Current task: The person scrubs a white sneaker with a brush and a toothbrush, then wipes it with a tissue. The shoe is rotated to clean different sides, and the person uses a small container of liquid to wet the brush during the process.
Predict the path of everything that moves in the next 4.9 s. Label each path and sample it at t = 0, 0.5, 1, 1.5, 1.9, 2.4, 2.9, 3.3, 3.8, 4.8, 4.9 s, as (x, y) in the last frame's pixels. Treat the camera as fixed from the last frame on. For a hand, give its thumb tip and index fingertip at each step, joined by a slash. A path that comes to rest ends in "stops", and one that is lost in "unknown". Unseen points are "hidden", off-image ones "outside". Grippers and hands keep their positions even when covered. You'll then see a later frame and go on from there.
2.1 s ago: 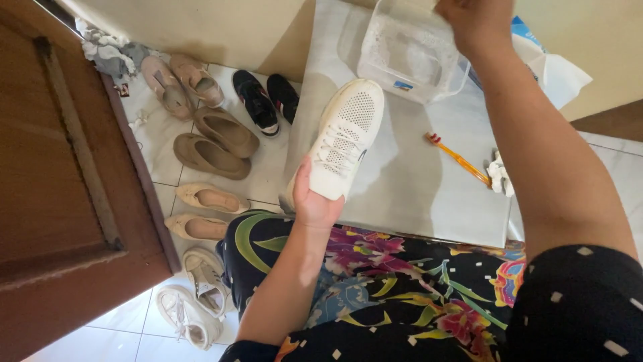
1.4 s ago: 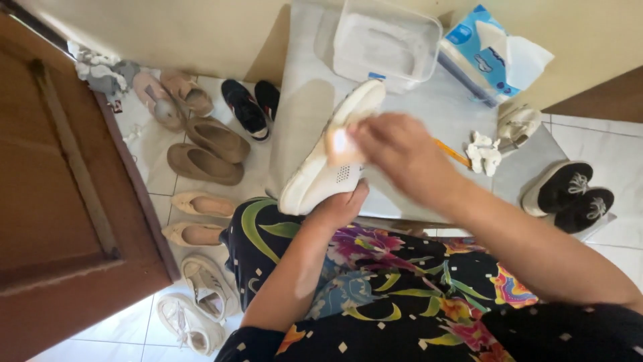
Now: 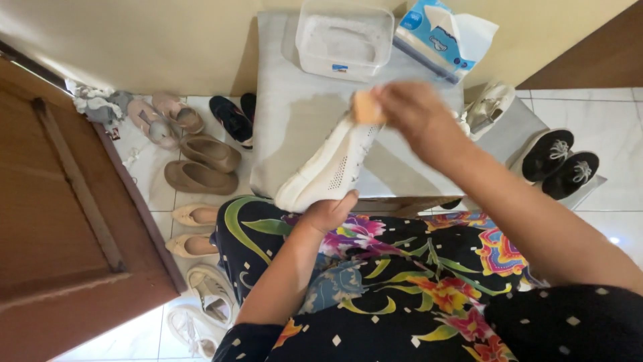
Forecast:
white knit sneaker: (330, 166) (331, 145) (332, 164) (328, 162) hidden hidden hidden (324, 158) (326, 154) (331, 174) (348, 153)
wooden scrub brush: (368, 108) (334, 177) (372, 113) (370, 101) (371, 114) (335, 172) (366, 119) (349, 143) (332, 196) (364, 145) (348, 186)
left hand: (357, 185)/(362, 168) (358, 189)/(358, 186) (357, 187)/(361, 175) (351, 187)/(355, 175) unknown
right hand: (382, 117)/(374, 95) (351, 179)/(335, 165) (387, 118)/(377, 105) (362, 131)/(355, 114) (391, 125)/(384, 121) (332, 177)/(337, 162) (374, 137)/(371, 107) (365, 158)/(359, 134) (349, 210)/(330, 184) (365, 140)/(365, 130) (323, 219)/(299, 191)

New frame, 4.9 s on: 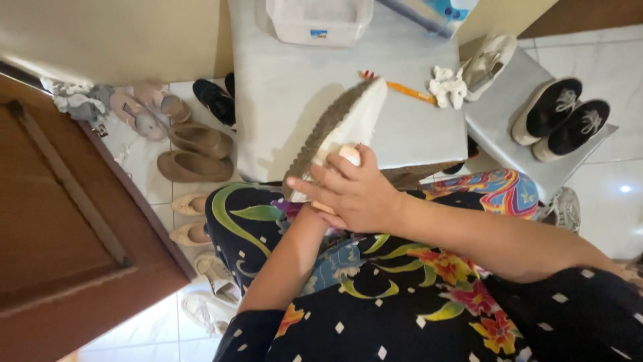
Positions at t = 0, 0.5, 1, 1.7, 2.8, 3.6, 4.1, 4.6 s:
white knit sneaker: (342, 131) (318, 141) (314, 156) (333, 145) (328, 143) (339, 144) (336, 143) (341, 151)
wooden scrub brush: (340, 171) (341, 160) (344, 169) (406, 108) (387, 103) (373, 79) (361, 96) (354, 126)
left hand: (330, 188)/(324, 169) (379, 170)/(363, 142) (367, 175)/(354, 152) (290, 156)/(328, 132) (296, 147)/(326, 129) (326, 158)/(338, 129) (324, 166)/(336, 131) (324, 168)/(343, 133)
right hand: (316, 208)/(288, 182) (345, 129)/(335, 95) (357, 201)/(346, 117) (398, 110)/(412, 78) (386, 108)/(395, 80) (374, 99)/(383, 62) (365, 117)/(371, 73) (359, 149)/(356, 111)

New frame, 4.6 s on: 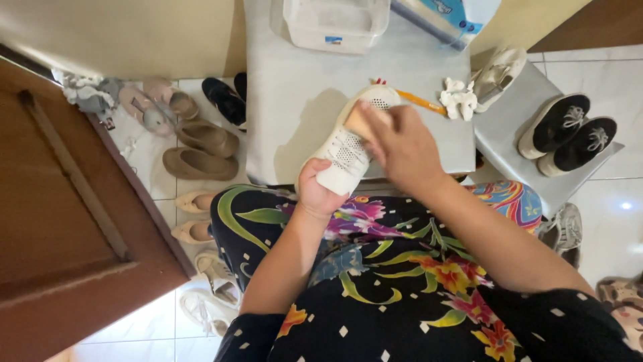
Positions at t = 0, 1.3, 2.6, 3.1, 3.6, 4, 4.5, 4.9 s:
white knit sneaker: (348, 146) (327, 140) (295, 141) (300, 139) (305, 119) (306, 118) (326, 129) (326, 137)
wooden scrub brush: (362, 121) (334, 171) (346, 12) (359, 6) (372, 0) (377, 43) (330, 166) (328, 172)
left hand: (330, 161)/(350, 128) (347, 169)/(347, 148) (317, 177)/(315, 168) (318, 164)/(311, 148) (297, 146)/(305, 120) (241, 136)/(294, 104) (264, 123)/(325, 114) (258, 126)/(306, 128)
right hand: (365, 144)/(364, 105) (345, 189)/(324, 165) (358, 16)/(365, 6) unknown

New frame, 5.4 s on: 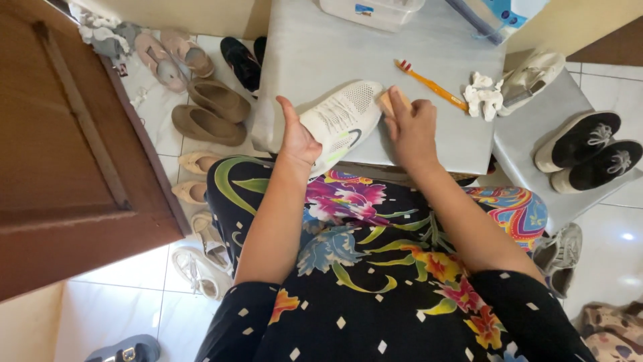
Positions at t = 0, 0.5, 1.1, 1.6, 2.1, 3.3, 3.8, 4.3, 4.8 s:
white knit sneaker: (340, 123) (336, 115) (333, 117) (327, 121) (334, 123) (343, 108) (350, 105) stops
wooden scrub brush: (388, 104) (361, 138) (375, 93) (351, 88) (367, 67) (327, 140) (318, 127) (310, 118) (303, 115)
left hand: (275, 92)/(337, 99) (273, 89)/(336, 95) (273, 87)/(331, 96) (273, 88)/(331, 97) (278, 94)/(333, 101) (286, 93)/(342, 97) (288, 92)/(337, 93) (293, 102)/(336, 101) (289, 101)/(332, 99)
right hand: (378, 120)/(392, 99) (362, 152)/(358, 127) (368, 112)/(368, 85) (352, 99)/(353, 72) (368, 76)/(371, 51) (327, 159)/(324, 128) (323, 147)/(320, 115) (314, 138)/(312, 106) (310, 133)/(307, 101)

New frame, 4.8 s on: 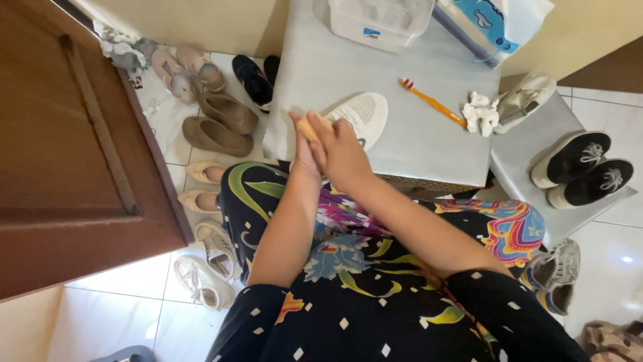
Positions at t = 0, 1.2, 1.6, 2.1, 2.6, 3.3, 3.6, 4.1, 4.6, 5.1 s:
white knit sneaker: (358, 121) (339, 130) (340, 127) (338, 129) (328, 143) (339, 135) (338, 140) (325, 132) (295, 170) (314, 146)
wooden scrub brush: (310, 128) (357, 144) (374, 117) (371, 118) (346, 117) (384, 80) (382, 94) (465, 146) (453, 149) (458, 150)
left hand: (297, 115)/(337, 116) (285, 111)/(339, 111) (284, 108)/(333, 111) (283, 109)/(332, 111) (281, 116)/(332, 115) (280, 120)/(330, 120) (284, 121)/(328, 122) (326, 136)/(316, 137) (300, 159)/(291, 147) (316, 86)/(329, 90)
right hand: (317, 145)/(315, 115) (358, 154)/(365, 127) (369, 140)/(377, 114) (368, 142)/(374, 116) (354, 124)/(354, 99) (375, 101)/(380, 76) (386, 101)/(391, 82) (463, 158)/(475, 133) (458, 154)/(467, 132) (463, 151)/(466, 131)

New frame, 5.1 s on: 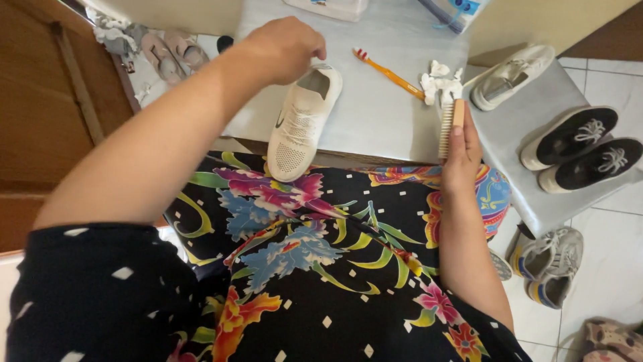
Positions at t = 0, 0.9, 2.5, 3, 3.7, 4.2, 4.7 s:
white knit sneaker: (302, 123) (316, 116) (292, 150) (285, 141) (296, 142) (295, 124) (288, 108)
wooden scrub brush: (453, 125) (450, 123) hidden hidden outside (388, 60) (324, 126)
left hand: (300, 59)/(316, 64) (362, 80)/(329, 82) (295, 109)/(296, 105) (238, 137)/(226, 118) (325, 86)/(317, 100) (283, 83)/(283, 101) (207, 105)/(288, 91)

